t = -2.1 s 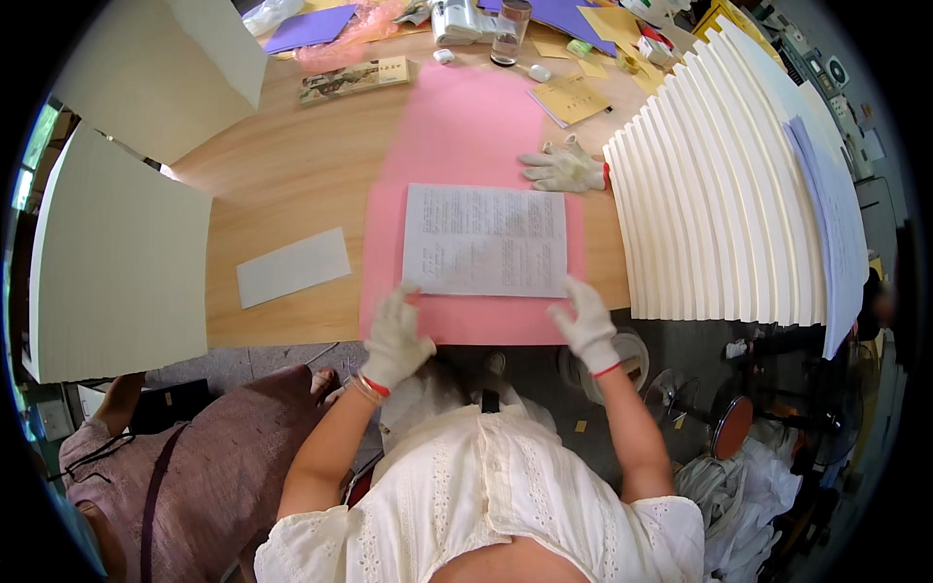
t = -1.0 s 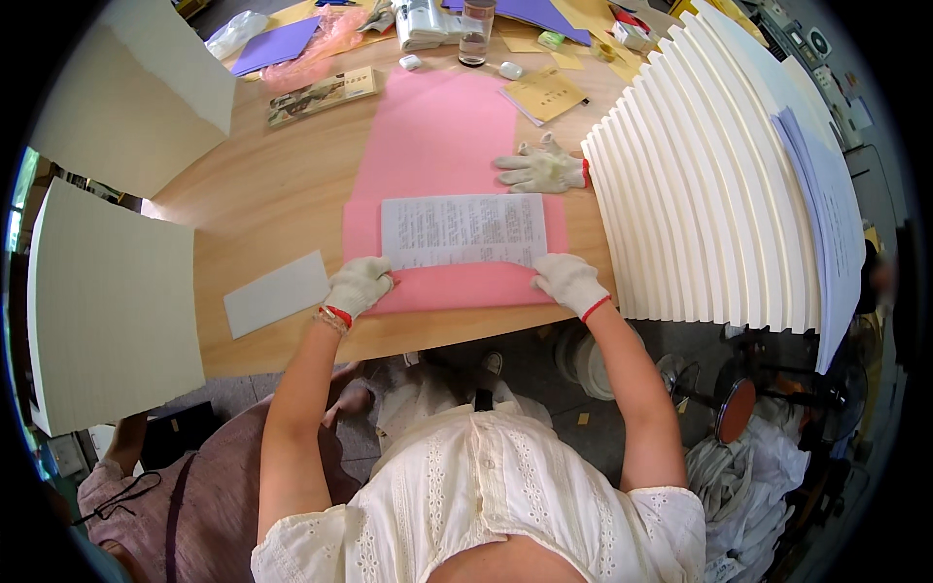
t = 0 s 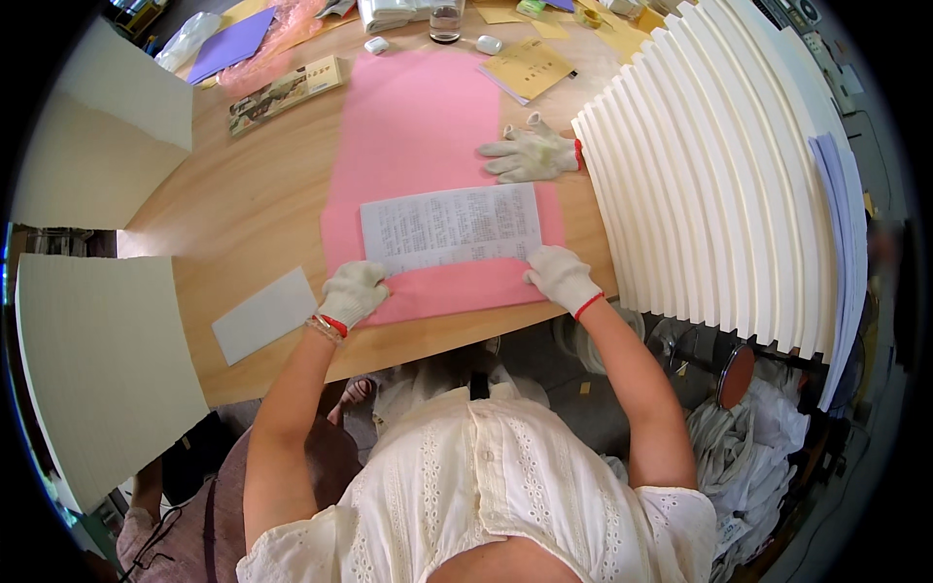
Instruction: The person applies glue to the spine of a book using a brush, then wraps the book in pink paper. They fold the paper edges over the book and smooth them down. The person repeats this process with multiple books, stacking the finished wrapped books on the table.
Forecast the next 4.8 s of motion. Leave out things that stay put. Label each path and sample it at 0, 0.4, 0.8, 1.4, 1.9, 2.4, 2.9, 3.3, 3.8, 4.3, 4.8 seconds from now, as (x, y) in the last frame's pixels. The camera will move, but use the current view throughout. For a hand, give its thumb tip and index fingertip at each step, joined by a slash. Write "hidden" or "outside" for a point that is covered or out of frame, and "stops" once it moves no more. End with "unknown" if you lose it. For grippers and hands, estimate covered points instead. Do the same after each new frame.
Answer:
pink wrapping paper with narrow fold: (455, 289) (452, 286) (483, 282) (488, 284) (494, 282) (495, 281) (487, 282) (493, 275) (485, 281) (442, 284) (441, 286)
left hand: (382, 288)/(381, 285) (383, 286)/(383, 263) (437, 281)/(469, 286) (419, 285)/(464, 286) (420, 284)/(467, 287) (412, 282)/(469, 285) (426, 285)/(465, 285) (409, 285)/(466, 283) (407, 287)/(464, 288) (430, 350)/(417, 317) (433, 342)/(408, 307)
right hand: (528, 276)/(536, 270) (529, 276)/(533, 257) (531, 270)/(535, 245) (411, 330)/(410, 325) (430, 327)/(432, 324) (422, 326)/(418, 318) (415, 325)/(416, 322) (482, 319)/(482, 314) (563, 298)/(560, 293) (481, 305)/(474, 287) (477, 324)/(473, 289)

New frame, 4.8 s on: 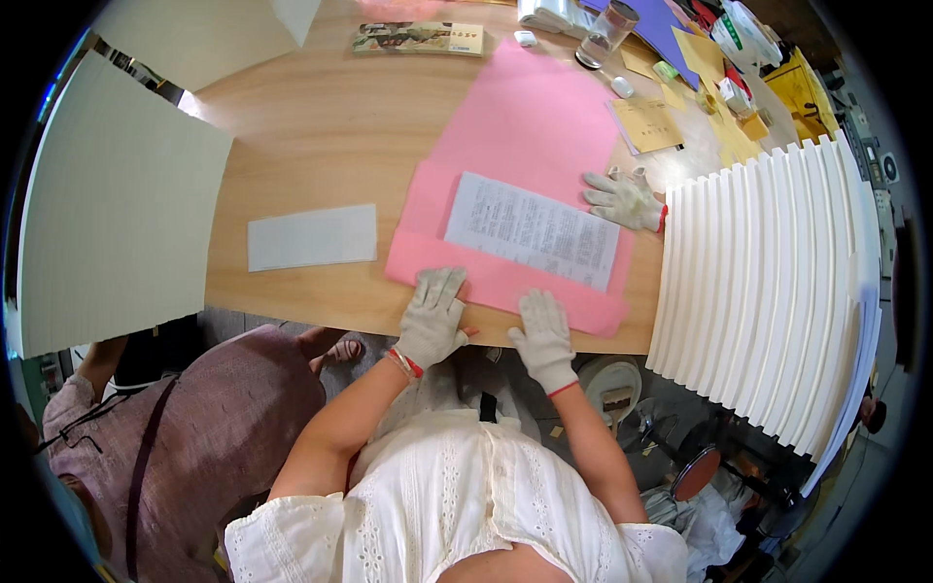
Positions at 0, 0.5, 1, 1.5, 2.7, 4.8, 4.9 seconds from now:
pink wrapping paper with narrow fold: (500, 283) (509, 285) (504, 283) (502, 281) (459, 306) (504, 329) (502, 330)
book block with dense printed text: (531, 230) (531, 230) (531, 230) (531, 230) (531, 230) (517, 268) (516, 268)
left hand: (470, 332)/(463, 289) (481, 333)/(492, 288) (521, 348)/(539, 322) (443, 341)/(435, 309) (454, 331)/(460, 333) (433, 333)/(433, 326) (431, 333)/(432, 326)
right hand: (516, 332)/(528, 298) (519, 326)/(536, 293) (572, 329)/(582, 307) (539, 236)/(541, 216) (498, 301)/(493, 275) (568, 343)/(567, 348) (567, 343)/(566, 348)

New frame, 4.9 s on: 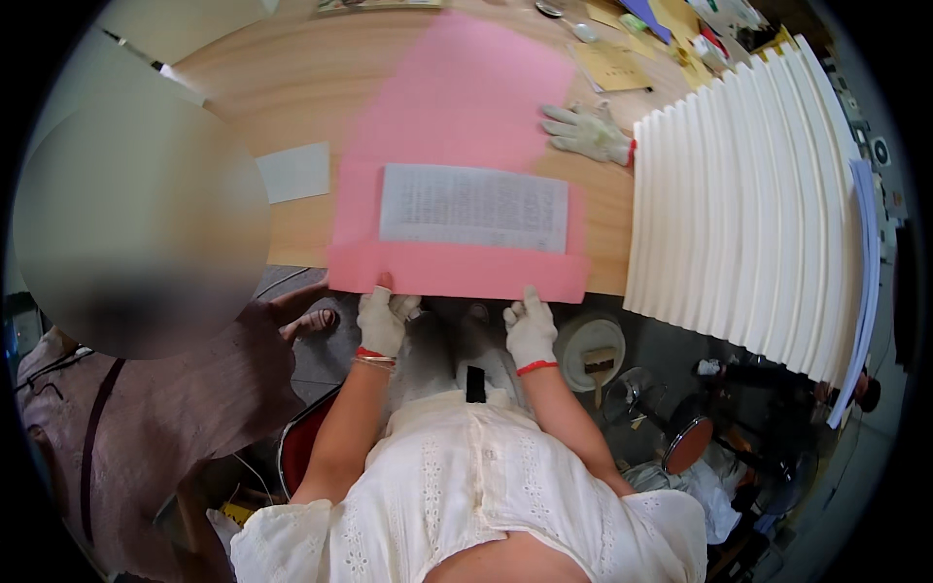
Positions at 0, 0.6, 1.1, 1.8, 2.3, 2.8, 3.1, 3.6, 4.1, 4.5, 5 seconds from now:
pink wrapping paper with narrow fold: (458, 270) (440, 268) (445, 265) (440, 267) (444, 257) (459, 250) (437, 281) (240, 271) (257, 85) (260, 84) (242, 71)
book block with dense printed text: (474, 208) (472, 208) (474, 210) (471, 211) (471, 203) (476, 191) (424, 191) (239, 191) (272, 47) (279, 52) (282, 46)
left hand: (383, 276)/(386, 271) (379, 280)/(384, 276) (377, 282)/(380, 275) (416, 293)/(422, 285) (434, 274)/(431, 262) (422, 259)/(412, 242) (344, 284)/(328, 262) (193, 292)/(190, 277) (230, 118)/(233, 113) (248, 109)/(250, 106) (371, 181)/(371, 155)
right hand: (532, 286)/(532, 291) (545, 285)/(538, 283) (569, 287)/(563, 285) (561, 292)/(554, 293) (556, 290)/(549, 286) (544, 293)/(536, 288) (518, 317)/(494, 298) (532, 261)/(517, 241) (514, 242)/(534, 217) (485, 190)/(507, 159) (562, 166)/(567, 145)

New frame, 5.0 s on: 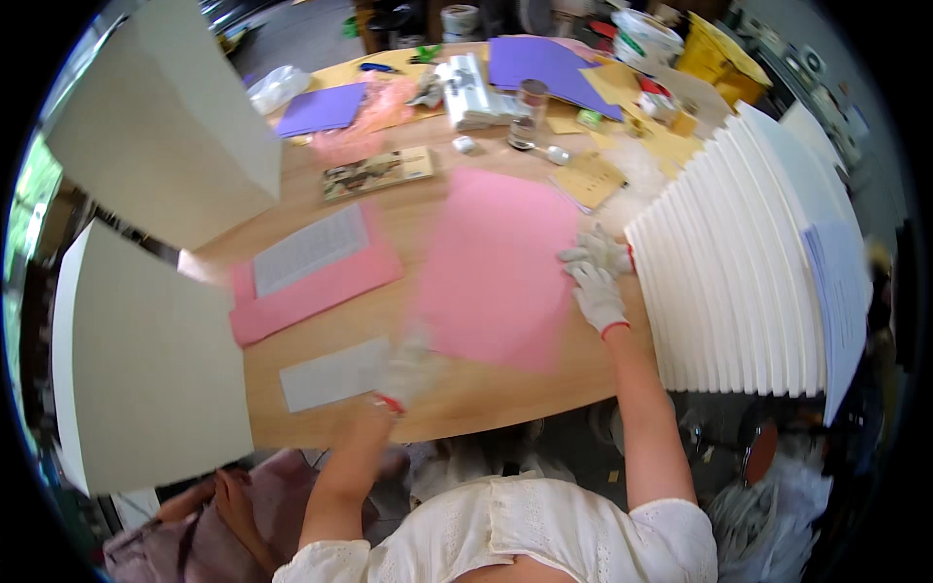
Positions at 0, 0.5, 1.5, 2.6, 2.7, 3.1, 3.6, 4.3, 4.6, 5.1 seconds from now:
pink paper sheet: (496, 268) (505, 274) (531, 341) (518, 381) stops
white book block with title page: (841, 309) (841, 309) (841, 309) (843, 328) (851, 336) (844, 300) (846, 274) (777, 404) (555, 290) (503, 294)
left hand: (428, 357)/(419, 334) (503, 361)/(503, 356) (500, 447)/(495, 409) (815, 317)/(801, 314) (835, 326)/(820, 312) (836, 308)/(824, 271) (869, 322)/(866, 297) (624, 426)/(628, 287) (442, 314)/(442, 274) (429, 309)/(428, 284)
right hand: (576, 291)/(575, 271) (596, 290)/(594, 276) (596, 345)/(594, 328) (859, 313)/(850, 303) (858, 311)/(847, 302) (862, 310)/(849, 305) (883, 286)/(870, 265) (833, 414)/(829, 376) (642, 303)/(630, 287) (565, 299)/(557, 295)

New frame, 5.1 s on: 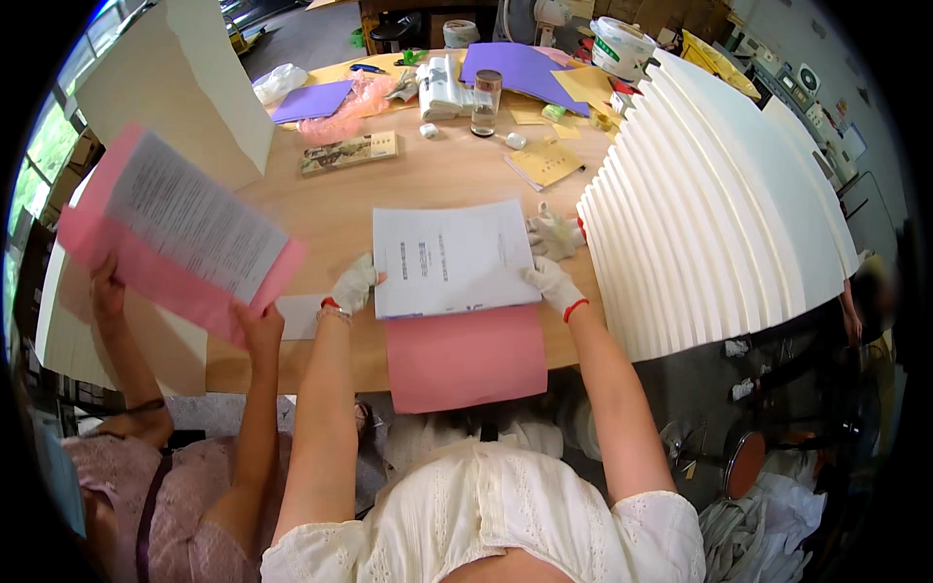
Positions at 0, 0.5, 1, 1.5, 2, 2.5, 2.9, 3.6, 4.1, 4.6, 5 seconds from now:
white book block with title page: (453, 259) (458, 260) (455, 271) (447, 255) (449, 257) (456, 259) (456, 260) (443, 265) (434, 265) stops
left hand: (384, 273)/(387, 252) (391, 277)/(397, 260) (388, 287)/(391, 276) (380, 274)/(380, 268) (385, 277)/(376, 274) (402, 343)/(376, 312) (424, 343)/(410, 312) (469, 362)/(467, 337) (458, 362)/(460, 341) (381, 347)/(366, 326) (372, 347)/(364, 331)
right hand: (518, 269)/(512, 268) (526, 270)/(523, 263) (521, 277)/(518, 270) (517, 262)/(515, 257) (518, 263)/(517, 259) (519, 260)/(514, 256) (520, 261)/(515, 251) (508, 264)/(505, 247) (500, 265)/(503, 254) (514, 259)/(511, 253) (510, 258)/(509, 258)

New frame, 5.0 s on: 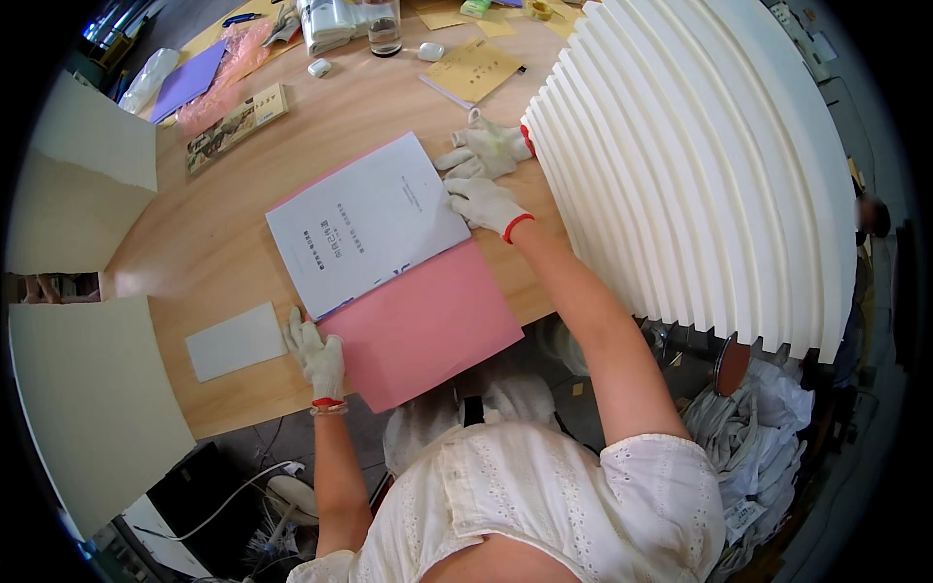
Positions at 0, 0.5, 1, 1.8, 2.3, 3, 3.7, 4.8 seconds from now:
pink paper sheet: (420, 318) (420, 318) (420, 318) (420, 318) (420, 318) (420, 318) (423, 300) (364, 239)
white book block with title page: (367, 224) (365, 226) (366, 224) (367, 223) (367, 223) (367, 223) (366, 221) (354, 170)
left hand: (328, 339)/(315, 323) (330, 343)/(312, 320) (334, 348)/(320, 327) (349, 356)/(311, 332) (401, 400)/(395, 375) (332, 338)/(319, 323) (345, 369)/(342, 359) (310, 295)/(300, 304)
right hand: (453, 199)/(452, 196) (457, 197)/(457, 195) (462, 211)/(456, 204) (478, 212)/(473, 198) (485, 228)/(477, 204) (464, 214)/(459, 196) (423, 209)/(420, 209) (440, 225)/(450, 218)

